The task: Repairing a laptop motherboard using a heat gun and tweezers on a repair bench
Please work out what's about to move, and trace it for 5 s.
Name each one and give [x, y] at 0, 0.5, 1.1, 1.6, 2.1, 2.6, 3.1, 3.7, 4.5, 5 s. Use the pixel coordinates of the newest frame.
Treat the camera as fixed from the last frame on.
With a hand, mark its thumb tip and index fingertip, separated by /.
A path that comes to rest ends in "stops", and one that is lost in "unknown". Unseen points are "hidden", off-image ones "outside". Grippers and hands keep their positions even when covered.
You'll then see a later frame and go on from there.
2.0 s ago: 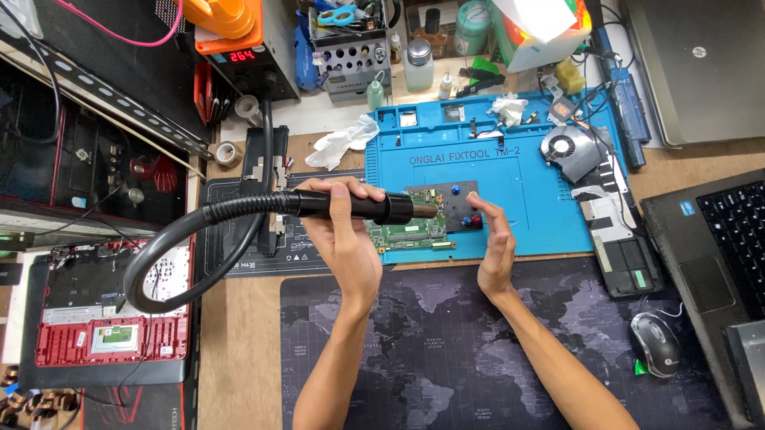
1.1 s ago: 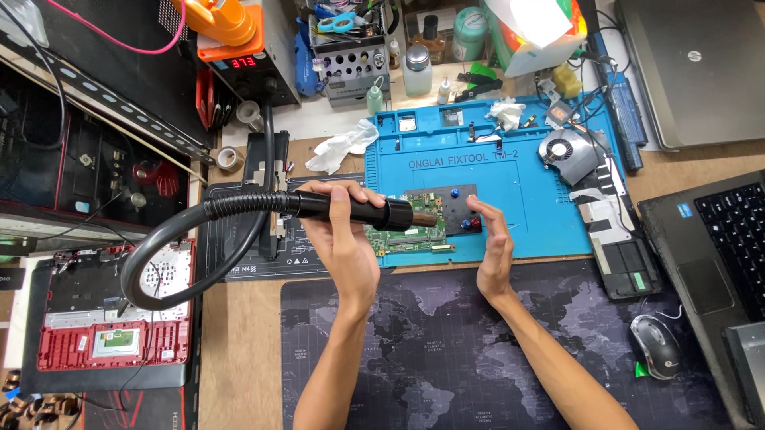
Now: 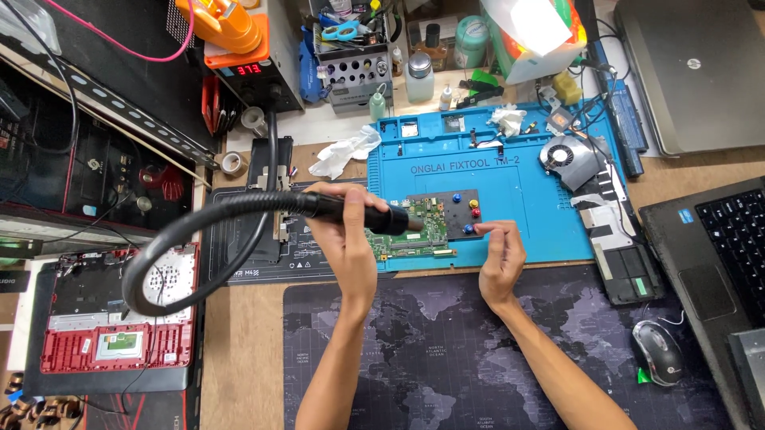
black hot air gun with hose: [362, 215] [369, 218] [372, 209] [351, 201] [323, 207] [313, 210] [323, 218] [352, 224] [427, 187] [427, 185]
metal tweezers: [524, 210] [524, 210] [524, 210] [524, 210] hidden hidden hidden [521, 213] [513, 194] [508, 195]
left hand: [355, 191]/[345, 191] [364, 193]/[356, 191] [388, 193]/[372, 190] [365, 187]/[357, 186] [333, 189]/[325, 191] [322, 192]/[311, 189] [327, 198]/[316, 197] [353, 201]/[339, 200] [449, 185]/[445, 189] [447, 182]/[446, 186]
right hand: [500, 226]/[478, 231] [504, 229]/[479, 228] [486, 231]/[469, 242] [455, 221]/[450, 234] [375, 96]/[378, 84] [367, 81]/[372, 71] [418, 83]/[418, 81] [528, 212]/[527, 200] [492, 198]/[486, 185] [491, 201]/[494, 191]

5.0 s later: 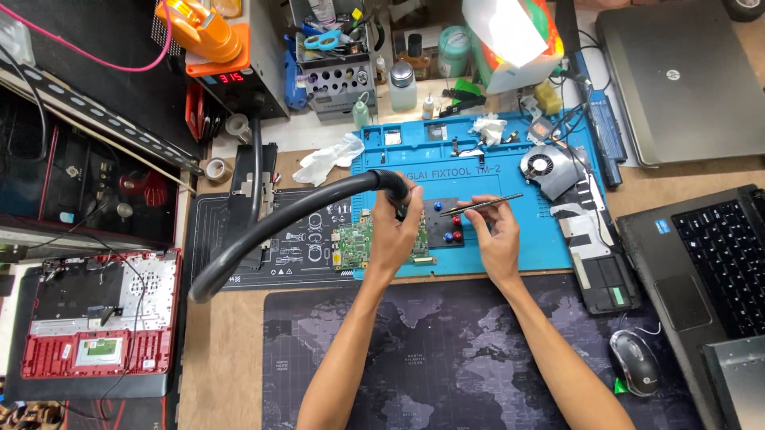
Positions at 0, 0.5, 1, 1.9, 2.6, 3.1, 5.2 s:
metal tweezers: [483, 204] [483, 203] [481, 203] [481, 204] [480, 205] [479, 204] [480, 230]
right hand: [466, 210]/[469, 200] [469, 209]/[470, 200] [467, 210]/[469, 201] [466, 210]/[469, 201] [467, 210]/[469, 202] [468, 210]/[470, 202] [656, 100]/[655, 58]

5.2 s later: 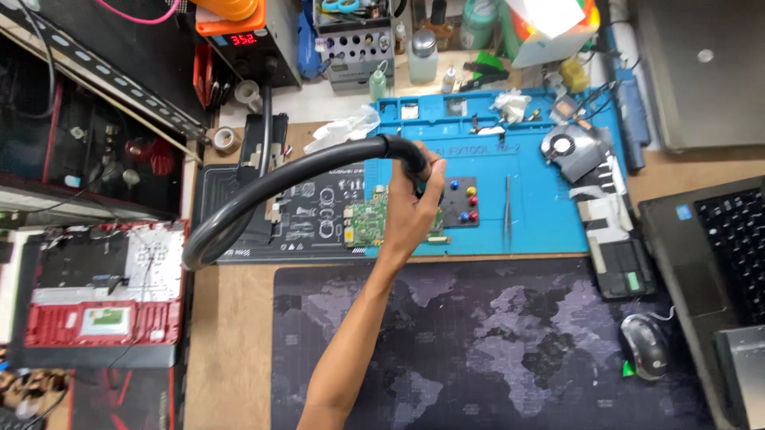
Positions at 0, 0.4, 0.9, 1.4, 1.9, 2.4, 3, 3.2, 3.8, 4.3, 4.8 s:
metal tweezers: [507, 213] [507, 213] [507, 213] [507, 213] [507, 213] [508, 191] [498, 187] [502, 187] [494, 189] stops
right hand: [692, 83]/[694, 39] [728, 73]/[734, 23] unknown

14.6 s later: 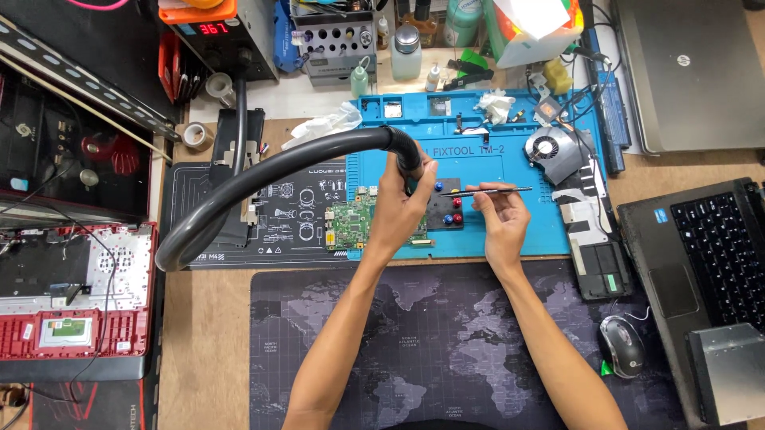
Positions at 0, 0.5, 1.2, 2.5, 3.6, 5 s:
metal tweezers: [485, 191] [480, 194] [467, 200] stops
right hand: [476, 192]/[478, 188] [469, 194]/[472, 190] [454, 203]/[454, 195] stops

